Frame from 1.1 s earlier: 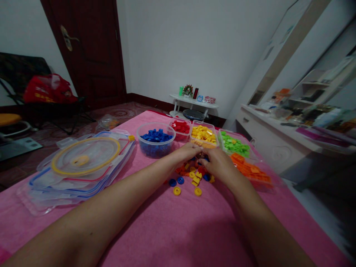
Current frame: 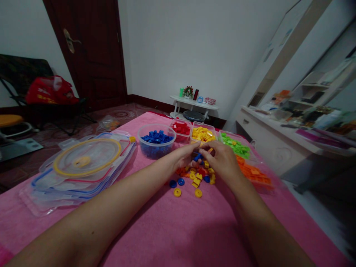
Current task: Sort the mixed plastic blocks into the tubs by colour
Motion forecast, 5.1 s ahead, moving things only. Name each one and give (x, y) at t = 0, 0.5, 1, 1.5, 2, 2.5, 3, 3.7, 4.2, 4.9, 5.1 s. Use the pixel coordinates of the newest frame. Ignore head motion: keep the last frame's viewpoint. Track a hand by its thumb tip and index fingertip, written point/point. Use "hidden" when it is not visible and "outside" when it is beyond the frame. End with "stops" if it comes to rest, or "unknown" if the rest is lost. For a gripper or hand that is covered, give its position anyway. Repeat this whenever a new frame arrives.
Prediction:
bunch of blue blocks: (196, 156) (184, 132) hidden hidden hidden hidden hidden hidden hidden hidden hidden
left hand: (202, 142)/(206, 151) (185, 119)/(192, 125) (180, 125)/(182, 125) (198, 152)/(206, 150) (195, 156)/(199, 157) (186, 156)/(190, 157) (190, 176)/(194, 172) (200, 146)/(201, 151) (180, 133)/(181, 133) (180, 162)/(184, 161) (179, 162)/(184, 161)
right hand: (202, 150)/(201, 150) (229, 138)/(226, 138) (221, 141)/(218, 142) (198, 165)/(195, 161) (196, 165)/(192, 163) (200, 157)/(194, 152) (199, 162)/(193, 158) (202, 147)/(198, 144) (200, 160)/(200, 148) (200, 178)/(197, 168) (201, 183)/(195, 174)

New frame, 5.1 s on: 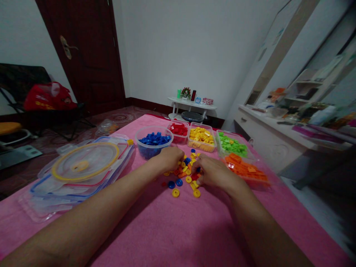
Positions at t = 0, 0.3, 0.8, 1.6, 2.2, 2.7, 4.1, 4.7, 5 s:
bunch of yellow blocks: hidden hidden hidden (192, 158) (195, 156) (197, 150) stops
left hand: (176, 163)/(181, 162) (176, 163)/(182, 162) (188, 179)/(191, 178) (188, 158)/(190, 154) (190, 155)/(202, 150) (191, 154)/(199, 142) (200, 158)/(196, 168) stops
right hand: (199, 183)/(193, 174) (204, 174)/(196, 170) (201, 181)/(197, 174) (199, 174)/(195, 169) (198, 157)/(191, 149) (199, 151)/(197, 145) stops

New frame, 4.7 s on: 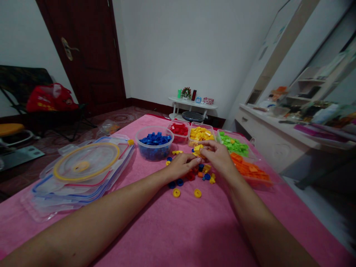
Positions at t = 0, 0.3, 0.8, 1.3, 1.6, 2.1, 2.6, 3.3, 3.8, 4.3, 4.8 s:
bunch of yellow blocks: (197, 150) (197, 150) (196, 151) (194, 153) (194, 153) (195, 153) (207, 145) (214, 142) (213, 128) hidden hidden
left hand: (202, 159)/(197, 170) (201, 160)/(197, 170) (200, 161)/(195, 172) (199, 164)/(195, 174) (199, 164)/(195, 173) (199, 164)/(196, 173) (199, 165)/(199, 170) (199, 165)/(199, 170) (196, 155)/(198, 161) (195, 155)/(197, 161) (194, 153)/(195, 162)
right hand: (200, 150)/(197, 144) (200, 151)/(197, 145) (199, 152)/(196, 146) (198, 155)/(194, 148) (199, 155)/(194, 148) (199, 155)/(194, 148) (209, 145)/(208, 141) (215, 141)/(215, 139) (214, 128)/(213, 126) (210, 129)/(209, 128) (195, 149)/(191, 146)

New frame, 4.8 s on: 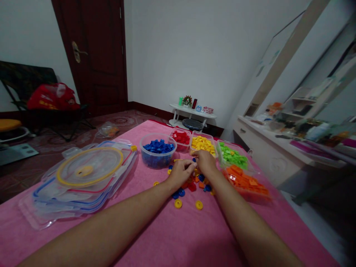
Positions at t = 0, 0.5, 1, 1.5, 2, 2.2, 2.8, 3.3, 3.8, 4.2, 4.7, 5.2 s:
bunch of blue blocks: hidden hidden (202, 166) hidden hidden hidden (202, 158) (182, 154) (177, 141) (170, 148) hidden hidden
bunch of red blocks: hidden hidden hidden hidden hidden hidden (191, 188) (191, 188) (191, 188) (191, 188) (218, 164) (252, 134)
left hand: (197, 164)/(197, 172) (198, 163)/(197, 172) (198, 164)/(197, 172) (198, 165)/(196, 175) (197, 165)/(197, 173) (197, 164)/(196, 172) (194, 148)/(198, 153) (186, 144)/(190, 146) (180, 131)/(182, 132) (178, 132)/(179, 137) (196, 159)/(200, 161) (197, 177)/(201, 176)
right hand: (197, 158)/(193, 156) (198, 162)/(196, 162) (203, 165)/(199, 164) (202, 183)/(199, 179) (205, 177)/(202, 175) (202, 191)/(199, 184) (203, 162)/(203, 163) (188, 171)/(194, 177) (189, 171)/(194, 174) (197, 170)/(194, 166) (202, 177)/(199, 177) (255, 135)/(250, 131)

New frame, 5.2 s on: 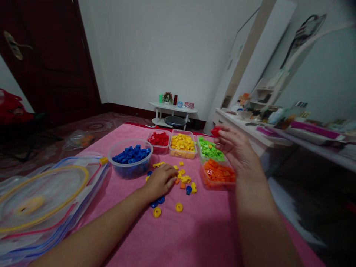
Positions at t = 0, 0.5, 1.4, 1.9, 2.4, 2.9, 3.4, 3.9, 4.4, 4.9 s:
bunch of red blocks: (216, 131) (200, 135) (154, 135) hidden hidden hidden hidden hidden hidden hidden
left hand: (176, 179)/(180, 176) (175, 177)/(179, 176) (174, 176)/(177, 174) (173, 176)/(178, 174) (175, 176)/(178, 176) (175, 176)/(178, 175) (175, 176)/(178, 176) (175, 176)/(178, 176) (155, 151)/(167, 158) (147, 142)/(164, 150)
right hand: (218, 132)/(216, 128) (200, 135)/(199, 134) (158, 138)/(154, 135) (177, 136)/(174, 134) (217, 182)/(211, 167) (230, 169)/(226, 170) (221, 172)/(216, 164) (212, 165)/(209, 164) (167, 163)/(166, 166) (131, 207)/(133, 208)

